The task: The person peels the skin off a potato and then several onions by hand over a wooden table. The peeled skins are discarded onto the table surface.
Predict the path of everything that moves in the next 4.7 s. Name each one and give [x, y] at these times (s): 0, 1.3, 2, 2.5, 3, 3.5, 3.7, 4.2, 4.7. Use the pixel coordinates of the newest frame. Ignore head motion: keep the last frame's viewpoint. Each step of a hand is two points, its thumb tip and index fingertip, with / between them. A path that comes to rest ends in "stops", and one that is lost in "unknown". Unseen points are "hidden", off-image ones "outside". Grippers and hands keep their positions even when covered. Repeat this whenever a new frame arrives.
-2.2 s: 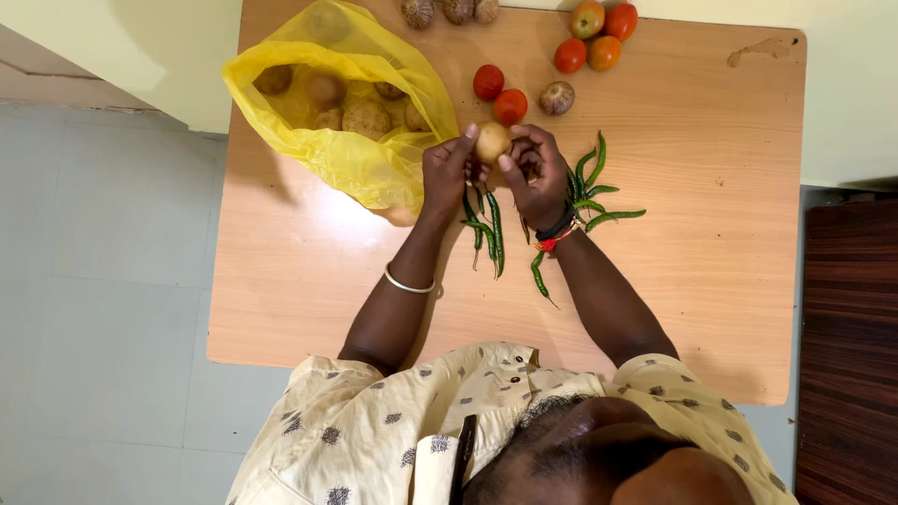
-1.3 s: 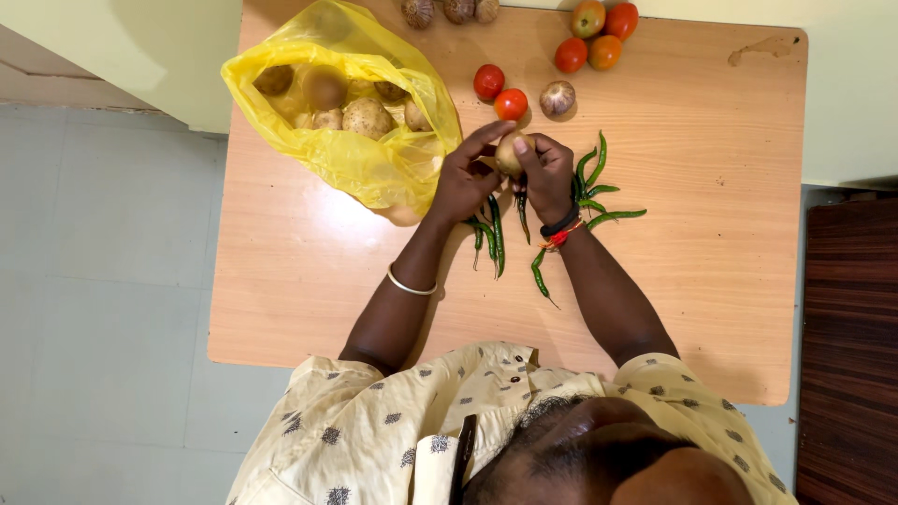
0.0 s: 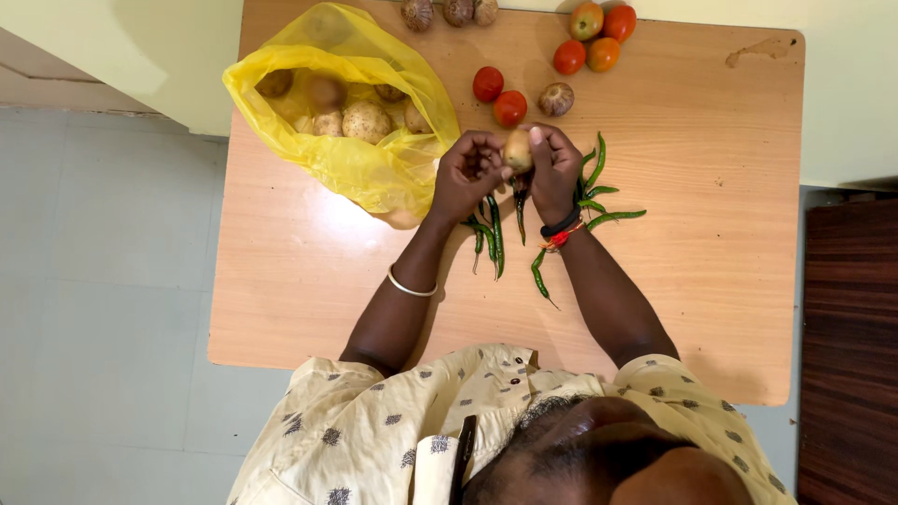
small light-brown potato: [518, 150] [511, 159] [479, 158] [505, 151] [505, 150] [477, 155] [480, 158] [489, 156] [509, 145]
left hand: [507, 172]/[498, 147] [514, 192]/[508, 138] [461, 125]/[481, 166] [483, 142]/[486, 173] [509, 179]/[502, 133] [462, 129]/[481, 167] [465, 129]/[483, 166] [467, 127]/[474, 177] [486, 138]/[484, 164]
right hand: [537, 130]/[523, 128] [522, 146]/[517, 164] [490, 177]/[488, 139] [520, 149]/[511, 153] [531, 142]/[516, 167] [496, 171]/[505, 138] [490, 179]/[495, 139] [486, 179]/[504, 137] [510, 147]/[516, 126]

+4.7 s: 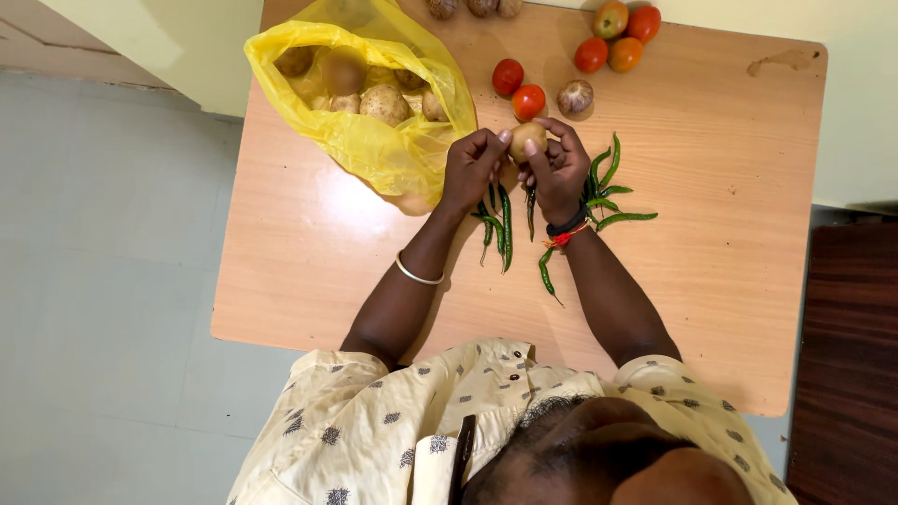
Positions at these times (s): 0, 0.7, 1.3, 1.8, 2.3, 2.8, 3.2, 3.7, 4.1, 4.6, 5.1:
small light-brown potato: [528, 142] [526, 142] [511, 151] [525, 140] [511, 147] [536, 144] [513, 132] [520, 144] [540, 140] [526, 137] [504, 148]
left hand: [505, 134]/[501, 160] [522, 151]/[517, 131] [491, 132]/[495, 171] [521, 161]/[513, 129] [492, 131]/[499, 169] [532, 174]/[520, 131] [492, 131]/[510, 143] [497, 133]/[504, 165] [529, 175]/[523, 124] [521, 156]/[515, 125] [492, 124]/[502, 165]
right hand: [529, 144]/[536, 123] [536, 141]/[540, 120] [501, 167]/[523, 129] [534, 148]/[541, 118] [501, 170]/[523, 123] [545, 138]/[541, 121] [509, 158]/[535, 110] [505, 160]/[529, 122] [546, 134]/[551, 117] [535, 139]/[529, 123] [504, 174]/[513, 128]

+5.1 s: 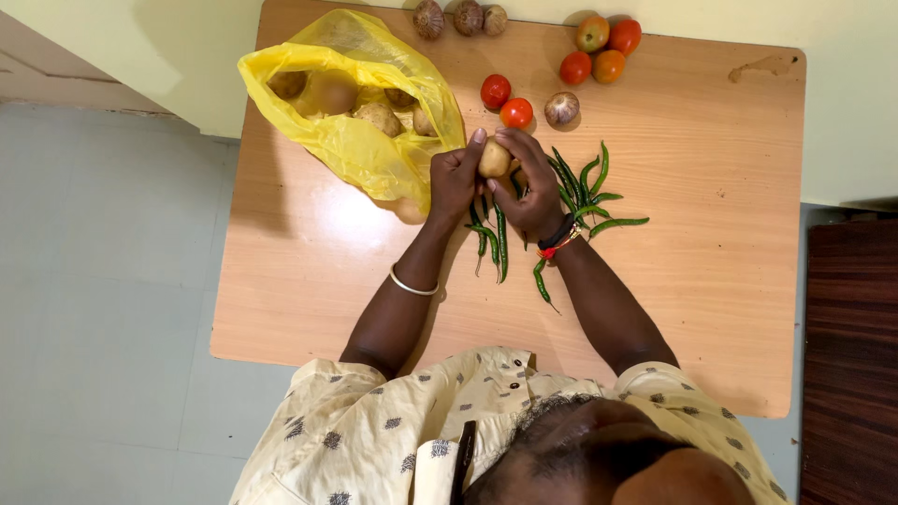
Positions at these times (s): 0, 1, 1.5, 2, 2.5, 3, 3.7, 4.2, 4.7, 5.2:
small light-brown potato: [492, 157] [507, 153] [497, 164] [516, 157] [494, 164] [524, 152] [492, 154] [517, 153] [493, 157] [521, 157]
left hand: [480, 134]/[491, 174] [502, 156]/[503, 154] [477, 140]/[489, 182] [520, 186]/[514, 137] [478, 140]/[489, 178] [515, 176]/[504, 137] [466, 135]/[487, 181] [506, 162]/[494, 155] [486, 144]/[493, 162] [496, 147]/[499, 170]
right hand: [493, 182]/[500, 137] [520, 157]/[523, 129] [489, 186]/[502, 145] [526, 149]/[522, 138] [483, 187]/[498, 143] [532, 146]/[529, 134] [489, 178]/[507, 136] [529, 150]/[522, 148] [510, 170]/[521, 138] [512, 160]/[524, 133]

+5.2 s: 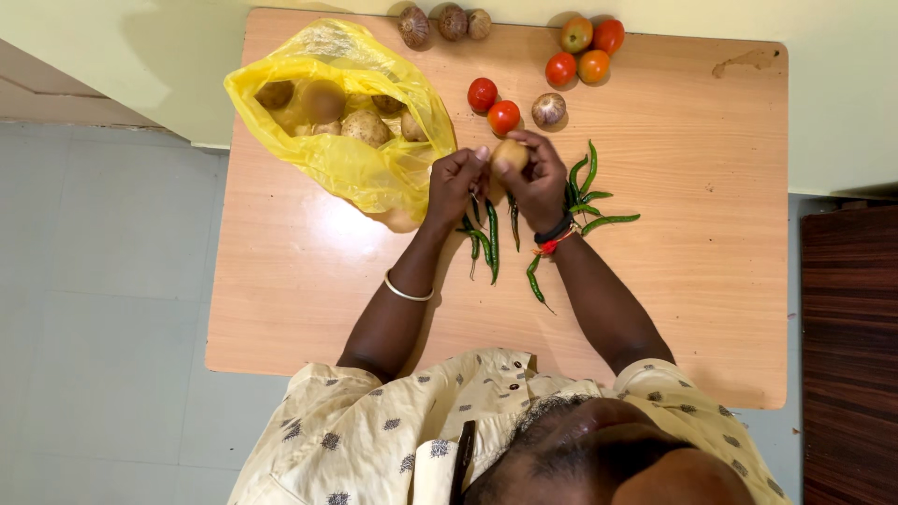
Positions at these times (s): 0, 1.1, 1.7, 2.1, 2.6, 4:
small light-brown potato: [509, 157] [507, 153] [475, 157] [482, 160] [505, 161] [508, 155]
left hand: [485, 148]/[489, 170] [487, 148]/[487, 161] [458, 140]/[481, 175] [460, 140]/[480, 180] [514, 190]/[502, 140] [510, 183]/[497, 135]
right hand: [500, 161]/[512, 134] [510, 154]/[524, 126] [509, 162]/[528, 131] [481, 179]/[494, 142] [521, 147]/[522, 129] [519, 152]/[514, 163]

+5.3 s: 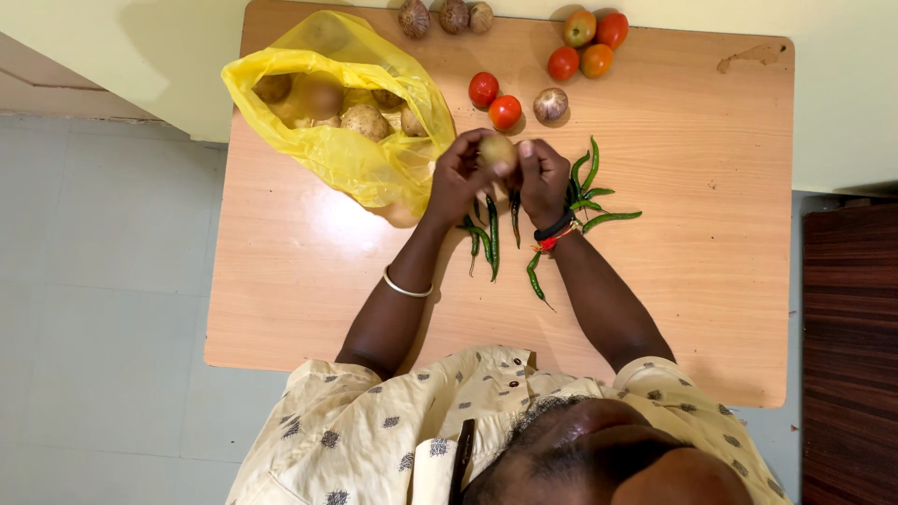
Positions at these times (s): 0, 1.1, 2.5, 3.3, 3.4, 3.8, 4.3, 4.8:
small light-brown potato: [495, 153] [471, 126] [377, 100] stops
small purple onion: [414, 18] [414, 18] hidden hidden hidden hidden hidden [486, 137]
left hand: [501, 166]/[494, 137] [461, 132]/[476, 123] [450, 129]/[409, 96] [447, 130]/[399, 99] [446, 127]/[383, 105] [440, 127]/[434, 125] [458, 128]/[452, 118] [499, 153]/[487, 119]
right hand: [524, 141]/[511, 158] [509, 150]/[513, 114] [505, 149]/[499, 140] [506, 75]/[502, 81] [497, 51]/[494, 58] unknown

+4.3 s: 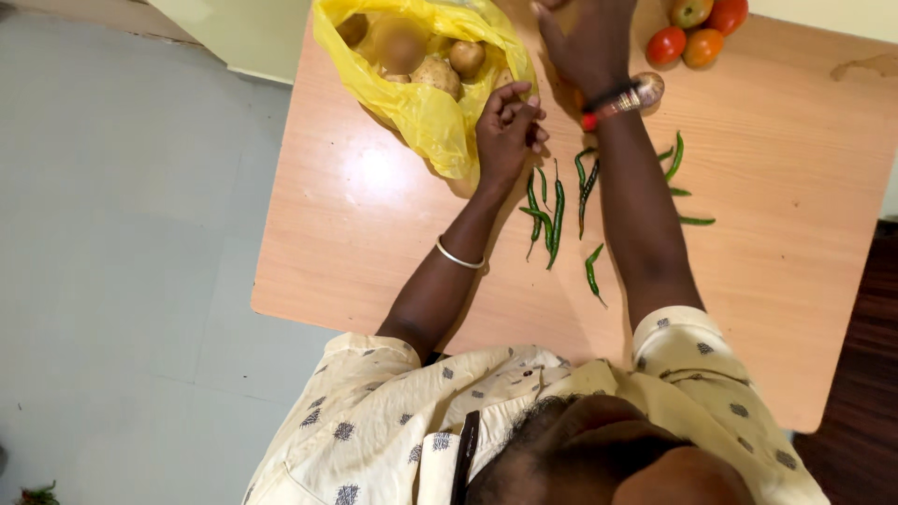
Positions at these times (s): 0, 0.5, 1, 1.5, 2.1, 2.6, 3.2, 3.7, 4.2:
small purple onion: hidden [570, 118] [552, 149] [600, 153] [548, 156] [580, 164] [515, 142] [565, 149] [574, 143]
left hand: [535, 100]/[529, 87] [578, 137]/[571, 95] [533, 112]/[550, 161] [585, 184]/[585, 117] [532, 117]/[539, 165] [576, 170]/[577, 130] [493, 104]/[518, 133] [535, 116]/[536, 166] [578, 170]/[569, 124]
right hand: [541, 9]/outside [590, 121]/[600, 100] [538, 171]/[565, 126] [614, 135]/[618, 111] [544, 179]/[588, 124] [597, 146]/[579, 156] [573, 155]/[585, 134] [551, 164]/[571, 134] [600, 130]/[583, 159]

